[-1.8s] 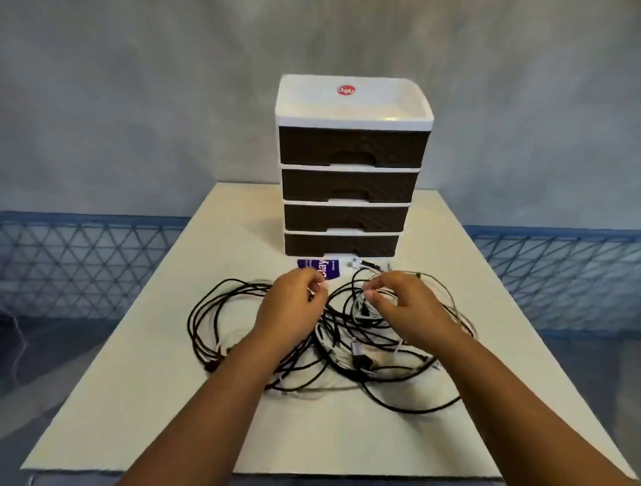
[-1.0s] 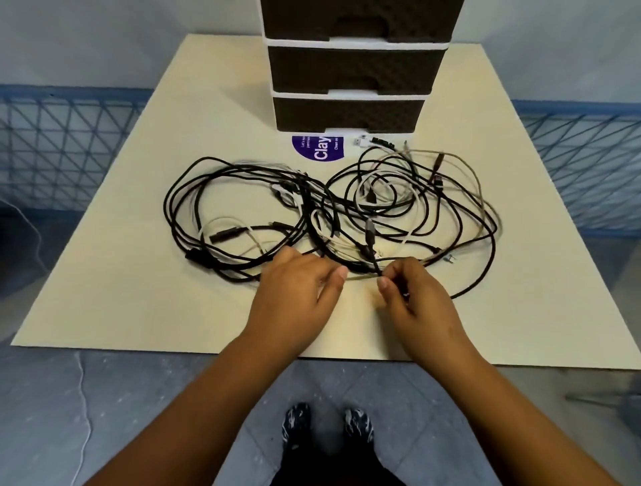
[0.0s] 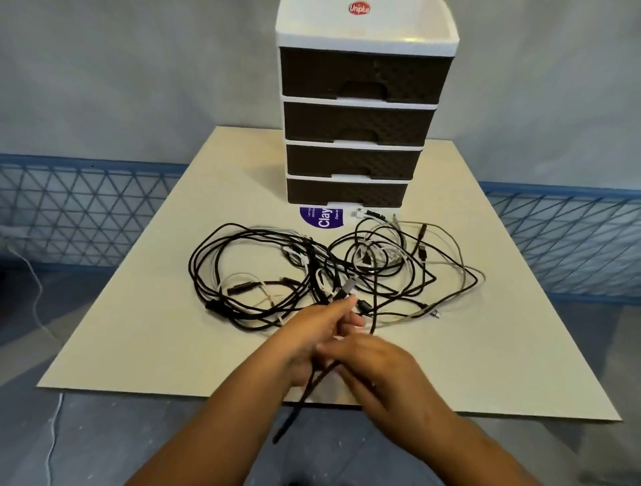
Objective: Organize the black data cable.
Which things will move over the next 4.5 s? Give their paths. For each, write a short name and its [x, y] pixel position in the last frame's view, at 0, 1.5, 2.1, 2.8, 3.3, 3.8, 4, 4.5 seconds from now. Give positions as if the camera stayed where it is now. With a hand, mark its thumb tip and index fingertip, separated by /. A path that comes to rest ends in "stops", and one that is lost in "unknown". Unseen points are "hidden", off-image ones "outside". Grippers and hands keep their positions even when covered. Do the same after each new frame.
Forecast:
black cable with silver plug: [306, 393] [322, 160] [276, 146] [250, 170] [281, 235] outside outside outside
left hand: [357, 298]/[362, 325] [341, 194]/[353, 184] [264, 122]/[284, 121] [250, 172]/[268, 170] [274, 234]/[297, 236] [391, 407]/[395, 418] [424, 471]/[424, 477] outside
right hand: [336, 364]/[315, 344] [336, 135]/[317, 126] [347, 254]/[348, 261] [377, 193]/[368, 187] [423, 274]/[418, 268] [493, 419]/[462, 384] [470, 464]/[442, 462] [465, 459]/outside

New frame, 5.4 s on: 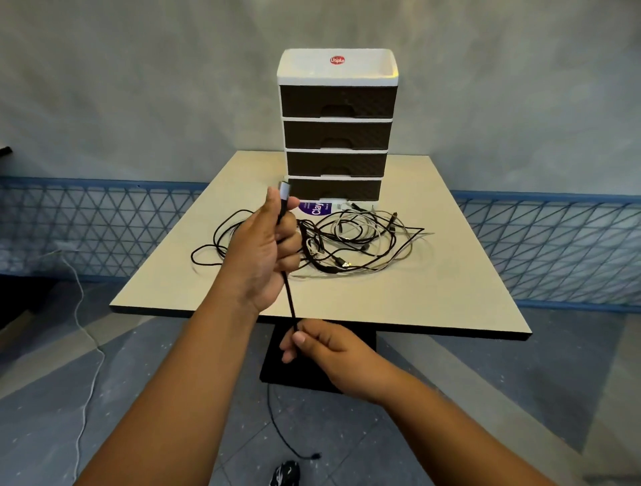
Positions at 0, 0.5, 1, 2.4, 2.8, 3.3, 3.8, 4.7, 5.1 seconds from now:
black cable with silver plug: [293, 316] [287, 285] [272, 260] [283, 267] [273, 260] [272, 264] [280, 272] [274, 265] [273, 258]
black multi-head cable: [330, 269] [330, 269] [329, 270] [310, 258] [322, 265] [322, 282] [313, 251] [382, 179] [380, 186]
left hand: [276, 192]/[300, 203] [256, 175]/[271, 183] [267, 169]/[272, 179] [282, 172]/[296, 175] [279, 159]/[270, 169] [284, 167]/[280, 178] [299, 164]/[300, 174] [288, 158]/[298, 165] [298, 158]/[291, 165]
right hand: [297, 332]/[287, 346] [334, 274]/[327, 266] [324, 260]/[326, 258] [287, 236]/[296, 245] [353, 261]/[350, 256] [365, 224]/[370, 232] [302, 186]/[297, 189] [324, 91]/[318, 100] [290, 143]/[279, 147]

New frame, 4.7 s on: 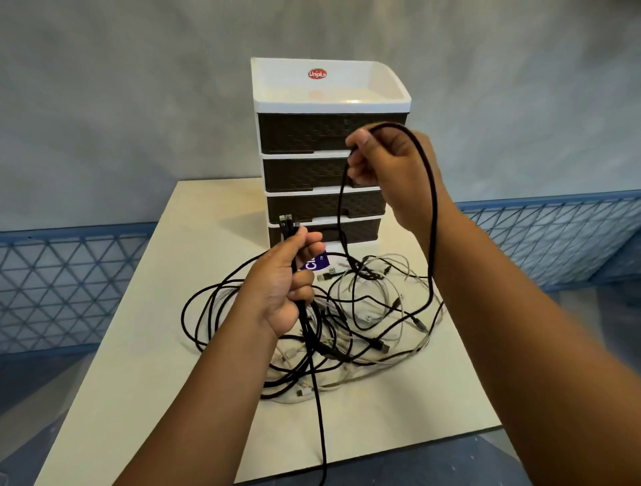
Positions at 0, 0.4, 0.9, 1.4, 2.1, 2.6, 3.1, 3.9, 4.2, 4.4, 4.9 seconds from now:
black cable with silver plug: [319, 411] [323, 409] [318, 422] [311, 453] outside outside outside outside outside outside [196, 447]
black multi-head cable: [433, 246] [446, 264] [395, 385] [390, 436] [444, 468] outside outside outside outside [243, 458] [199, 432]
black flat multi-head cable: hidden hidden hidden hidden hidden hidden hidden hidden hidden [250, 382] [277, 334]
left hand: [305, 230]/[320, 239] [320, 229]/[322, 249] [319, 229]/[343, 230] [313, 232]/[334, 229] [350, 288]/[372, 282] [487, 399]/[486, 375] [422, 433]/[461, 475] [280, 394]/[289, 432] [193, 339]/[210, 366] [186, 309]/[199, 329] [175, 282]/[180, 299]
right hand: [359, 136]/[347, 147] [333, 228]/[313, 233] [323, 265]/[331, 243] [343, 196]/[344, 197] [436, 193]/[436, 194] [545, 407]/[542, 411] outside outside [289, 433]/[278, 439] [264, 397]/[258, 391] [266, 332]/[269, 345]

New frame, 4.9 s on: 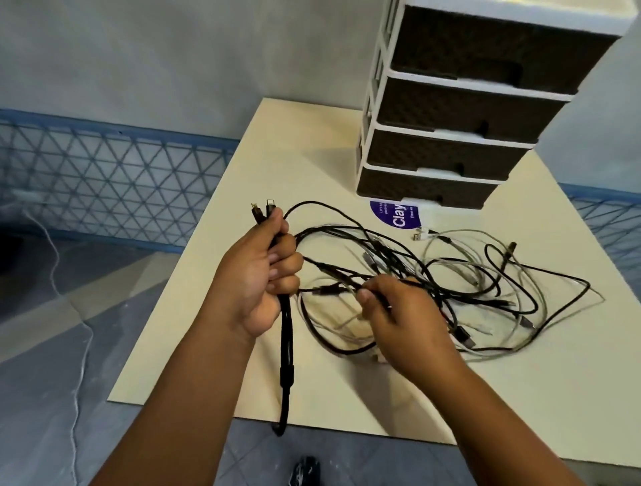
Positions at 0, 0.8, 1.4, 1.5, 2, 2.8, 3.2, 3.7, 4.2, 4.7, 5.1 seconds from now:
black cable with silver plug: [283, 391] [359, 382] [420, 382] [413, 379] [398, 375] [400, 371] [397, 372] [393, 374] [364, 372] [371, 359] [378, 294]
black multi-head cable: [287, 376] [361, 366] [422, 351] [411, 339] [394, 325] [399, 345] [396, 340] [393, 337] [359, 307] [380, 314] [383, 197]
black flat multi-head cable: [373, 294] [460, 152] [428, 237] [415, 287] [430, 291] [474, 286] [407, 241] [394, 269] [441, 313] [473, 227] [452, 26]
left hand: [279, 209]/[284, 230] [375, 187]/[385, 211] [405, 163]/[422, 188] [386, 154]/[396, 171] [368, 145]/[372, 175] [400, 162]/[404, 196] [383, 191]/[406, 196] [384, 162]/[391, 176] [311, 134]/[328, 154] [507, 171]/[489, 198] outside
right hand: [361, 288]/[360, 303] [465, 147]/[447, 129] [440, 251]/[437, 279] [430, 300]/[450, 321] [431, 320]/[425, 330] [457, 208]/[440, 229] [416, 252]/[408, 262] [390, 281]/[396, 300] [460, 318]/[445, 290] [493, 168]/[499, 146] [490, 179]/[486, 190]

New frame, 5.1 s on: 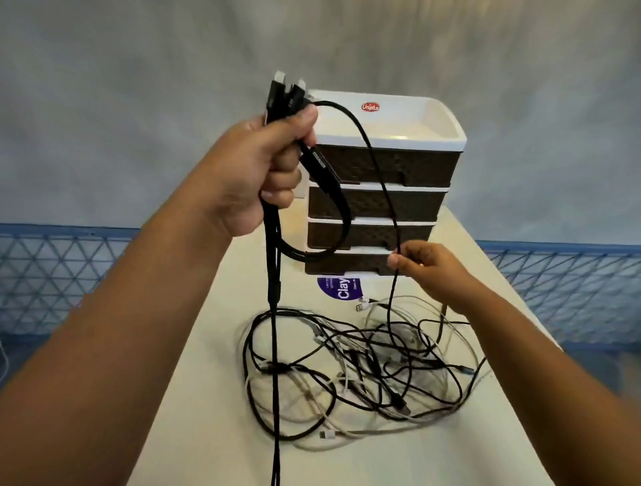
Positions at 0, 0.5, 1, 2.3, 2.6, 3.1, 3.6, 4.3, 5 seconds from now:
black cable with silver plug: [274, 371] [294, 368] [313, 339] [313, 289] [333, 303] outside outside outside outside
black multi-head cable: [274, 293] [301, 312] [320, 272] [329, 147] [345, 174] [532, 477] outside outside outside
black flat multi-head cable: [322, 168] [371, 207] [373, 184] outside outside outside outside outside outside
left hand: [312, 112]/[304, 140] [372, 174]/[364, 179] [372, 130]/[369, 153] outside outside outside outside unknown
right hand: [389, 258]/[389, 266] [418, 97]/[406, 120] [370, 251]/[364, 243] [360, 196]/[352, 196] [433, 162]/[414, 162] outside/[599, 396] outside outside outside

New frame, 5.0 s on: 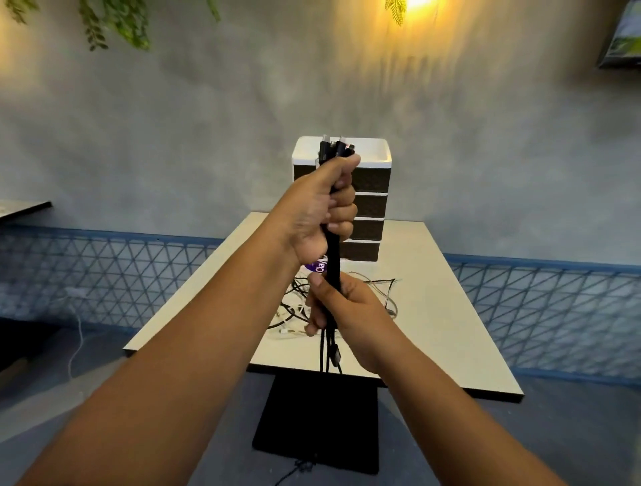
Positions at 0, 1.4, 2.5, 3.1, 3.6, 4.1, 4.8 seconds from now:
black cable with silver plug: [322, 351] [230, 339] [211, 326] [226, 318] [231, 334] [226, 328] [222, 320]
black multi-head cable: [330, 301] [232, 334] [215, 321] [230, 314] [235, 328] [230, 322] [226, 316]
black flat multi-head cable: [334, 346] [232, 342] [213, 330] [226, 321] [233, 339] [229, 332] [225, 324]
black split cable: [254, 322] [254, 322] [267, 254] [271, 232] [290, 210] [285, 212] [228, 291]
left hand: [356, 162]/[336, 187] [226, 263]/[229, 269] [229, 260]/[230, 266] [252, 252]/[262, 263] [249, 264]/[257, 268] [240, 254]/[240, 266] [249, 267]/[238, 268]
right hand: [309, 277]/[312, 299] [266, 316]/[264, 321] [280, 250]/[275, 258] [273, 226]/[273, 232] [286, 211]/[280, 199] [300, 217]/[295, 225] [230, 294]/[236, 299]

